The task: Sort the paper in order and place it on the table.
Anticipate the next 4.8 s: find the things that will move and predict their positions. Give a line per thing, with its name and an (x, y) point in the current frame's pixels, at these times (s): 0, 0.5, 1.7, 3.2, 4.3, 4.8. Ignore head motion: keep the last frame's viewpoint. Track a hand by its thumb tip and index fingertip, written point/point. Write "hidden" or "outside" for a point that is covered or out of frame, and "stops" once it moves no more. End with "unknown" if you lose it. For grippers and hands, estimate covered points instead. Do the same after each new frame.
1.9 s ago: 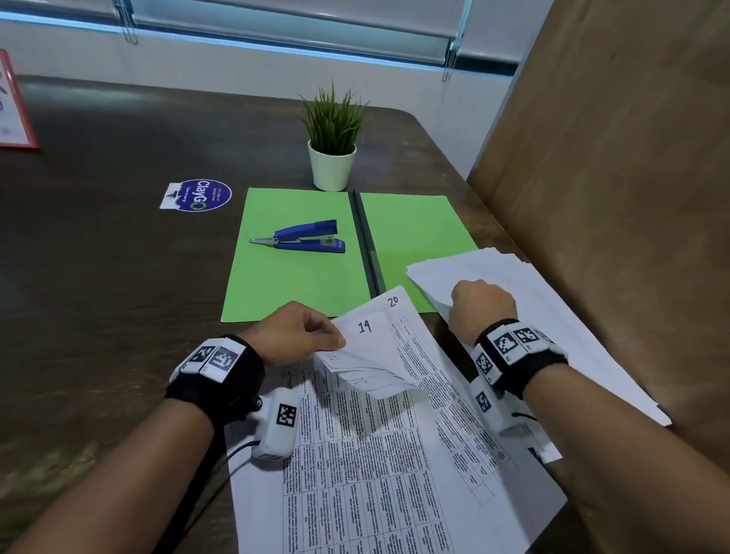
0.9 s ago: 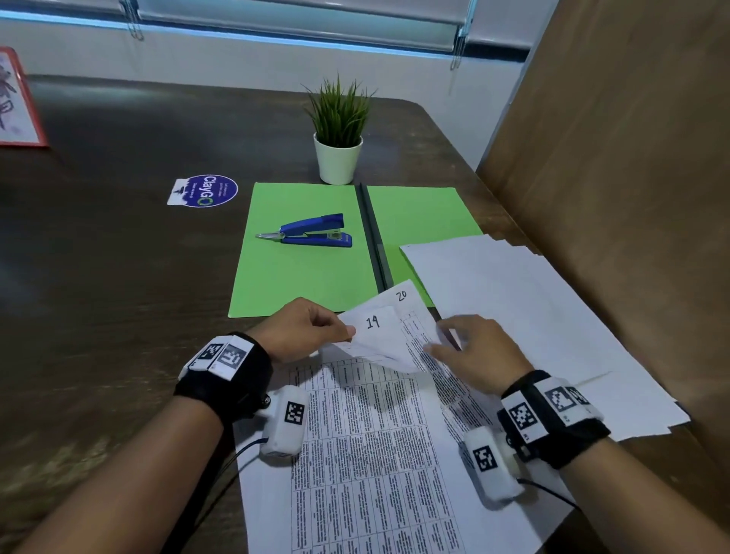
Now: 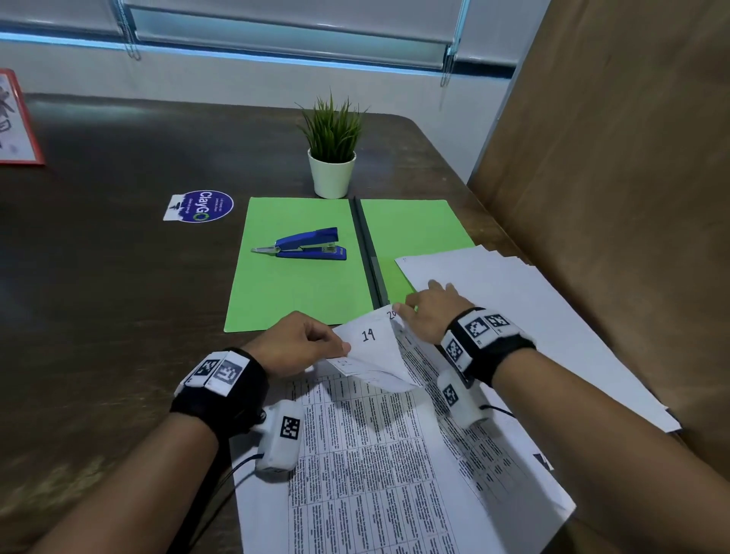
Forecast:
left hand: (349, 344)/(348, 352) (349, 344)/(347, 352) (353, 360)/(352, 344) (355, 351)/(352, 359) (343, 366)/(353, 360) (338, 362)/(341, 329)
right hand: (397, 306)/(409, 312) (397, 293)/(417, 300) (388, 378)/(389, 360) (398, 355)/(392, 348) (385, 373)/(385, 372) (385, 375)/(385, 378)

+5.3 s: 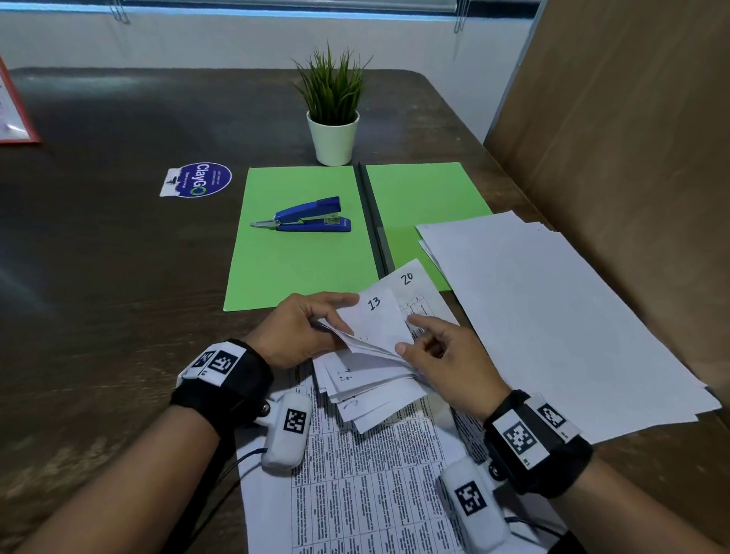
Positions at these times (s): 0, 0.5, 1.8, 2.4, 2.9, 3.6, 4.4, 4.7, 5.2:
printed sheet numbered 20: (461, 419) (461, 419) (461, 419) (461, 419) (460, 411) (473, 404) (488, 396) (484, 400) (474, 410)
printed sheet numbered 11: hidden hidden hidden (392, 399) (395, 393) (419, 395) (433, 398) (416, 392) (443, 371)
right hand: (396, 344)/(403, 315) (396, 347)/(396, 329) (397, 339)/(381, 325) (396, 338)/(387, 336) (389, 325)/(397, 326) (429, 299)/(429, 314) (432, 298)/(439, 306) (400, 284)/(406, 295) (463, 239)/(462, 253)

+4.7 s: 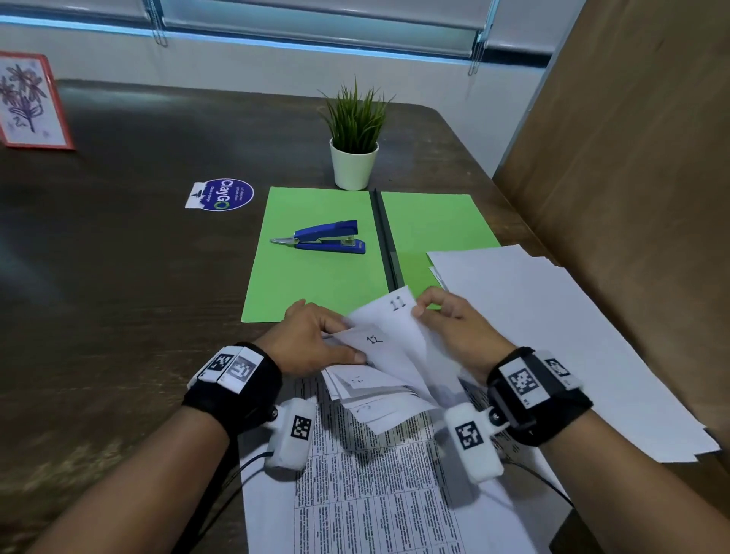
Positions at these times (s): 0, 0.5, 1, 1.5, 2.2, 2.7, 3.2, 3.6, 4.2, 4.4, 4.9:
printed sheet numbered 20: (500, 422) (496, 428) (489, 438) (489, 438) (489, 438) (477, 419) (458, 435) (454, 427) hidden hidden hidden
printed sheet numbered 11: (433, 411) (462, 392) (486, 358) (636, 206) (566, 337) (576, 350) stops
left hand: (370, 361)/(366, 352) (364, 354)/(363, 347) (365, 355)/(365, 349) (367, 348)/(364, 348) (363, 357)/(366, 355) (362, 348)/(365, 346) (361, 339)/(365, 343) (365, 332)/(355, 334) (358, 343)/(361, 331) (358, 342)/(373, 317) (367, 345)/(371, 341)
right hand: (414, 307)/(420, 318) (476, 270)/(476, 282) (529, 288)/(533, 296) (676, 127)/(695, 129) (470, 309)/(476, 302) (461, 355)/(467, 363) (428, 377)/(413, 381) (425, 371)/(414, 360) (393, 352)/(399, 332) (390, 343)/(400, 329) (386, 347)/(394, 347)

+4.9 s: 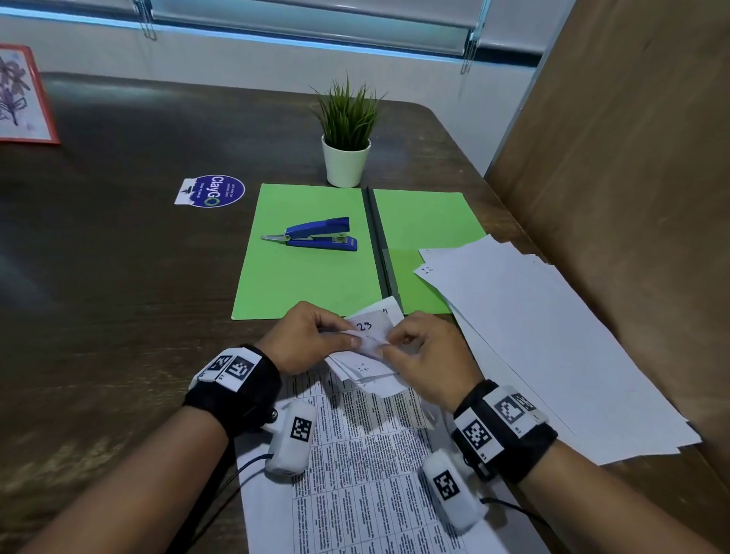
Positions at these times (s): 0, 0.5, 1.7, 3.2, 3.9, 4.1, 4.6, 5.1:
printed sheet numbered 12: (380, 391) (408, 399) (555, 249) (559, 344) stops
left hand: (358, 341)/(362, 337) (355, 351)/(348, 347) (356, 344)/(354, 345) (357, 305)/(324, 343) (362, 320)/(347, 351) (360, 322)/(353, 338) (353, 360)/(368, 327) (352, 358)/(366, 326)
right hand: (377, 344)/(385, 343) (403, 315)/(404, 327) (609, 156)/(620, 167) (399, 316)/(409, 343) (413, 355)/(424, 354) (415, 369)/(415, 362) (415, 349)/(411, 330) (409, 364)/(408, 355)

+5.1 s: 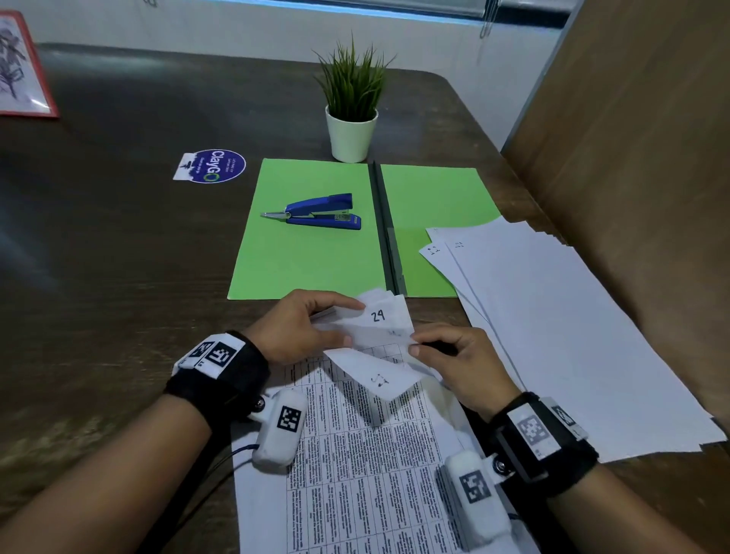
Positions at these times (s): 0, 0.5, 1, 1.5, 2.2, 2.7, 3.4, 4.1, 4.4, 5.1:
left hand: (351, 342)/(365, 308) (355, 344)/(358, 322) (352, 343)/(365, 301) (349, 344)/(345, 316) (352, 343)/(360, 316) (349, 304)/(345, 340) (353, 341)/(359, 303) (349, 346)/(348, 337) (356, 338)/(357, 330) (359, 335)/(362, 325)
right hand: (411, 349)/(409, 340) (409, 340)/(407, 320) (401, 353)/(404, 341) (401, 351)/(404, 326) (403, 350)/(403, 327) (414, 328)/(402, 339) (403, 345)/(403, 323) (400, 353)/(399, 341) (396, 356)/(399, 342) (390, 362)/(388, 351)

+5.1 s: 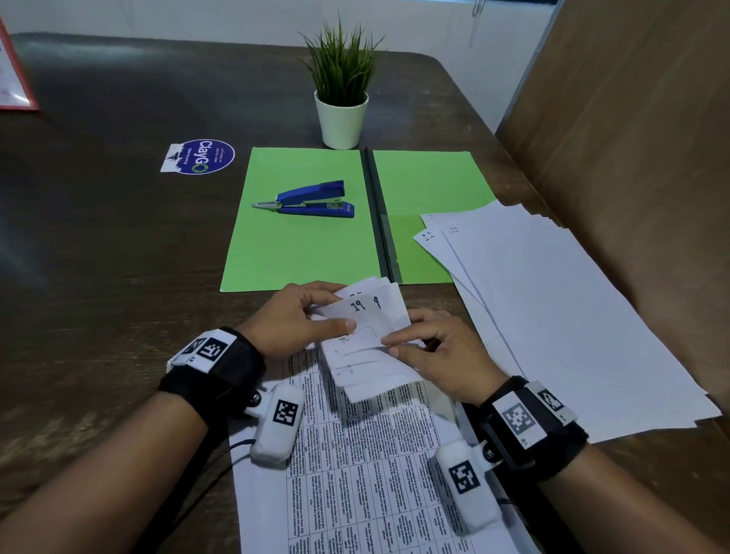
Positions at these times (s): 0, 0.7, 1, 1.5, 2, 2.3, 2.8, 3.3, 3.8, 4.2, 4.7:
left hand: (354, 324)/(357, 314) (351, 314)/(355, 318) (356, 308)/(354, 314) (350, 332)/(358, 319) (350, 333)/(352, 322) (349, 333)/(349, 300) (346, 335)/(351, 324) (337, 339)/(329, 323) (341, 336)/(346, 328) (345, 338)/(345, 303) (342, 335)/(343, 323)
right hand: (385, 349)/(383, 338) (386, 353)/(385, 332) (394, 336)/(386, 327) (391, 346)/(391, 312) (389, 346)/(390, 323) (388, 347)/(384, 337) (395, 335)/(392, 315) (390, 346)/(389, 340) (397, 327)/(398, 296) (385, 349)/(382, 338) (389, 337)/(385, 312)

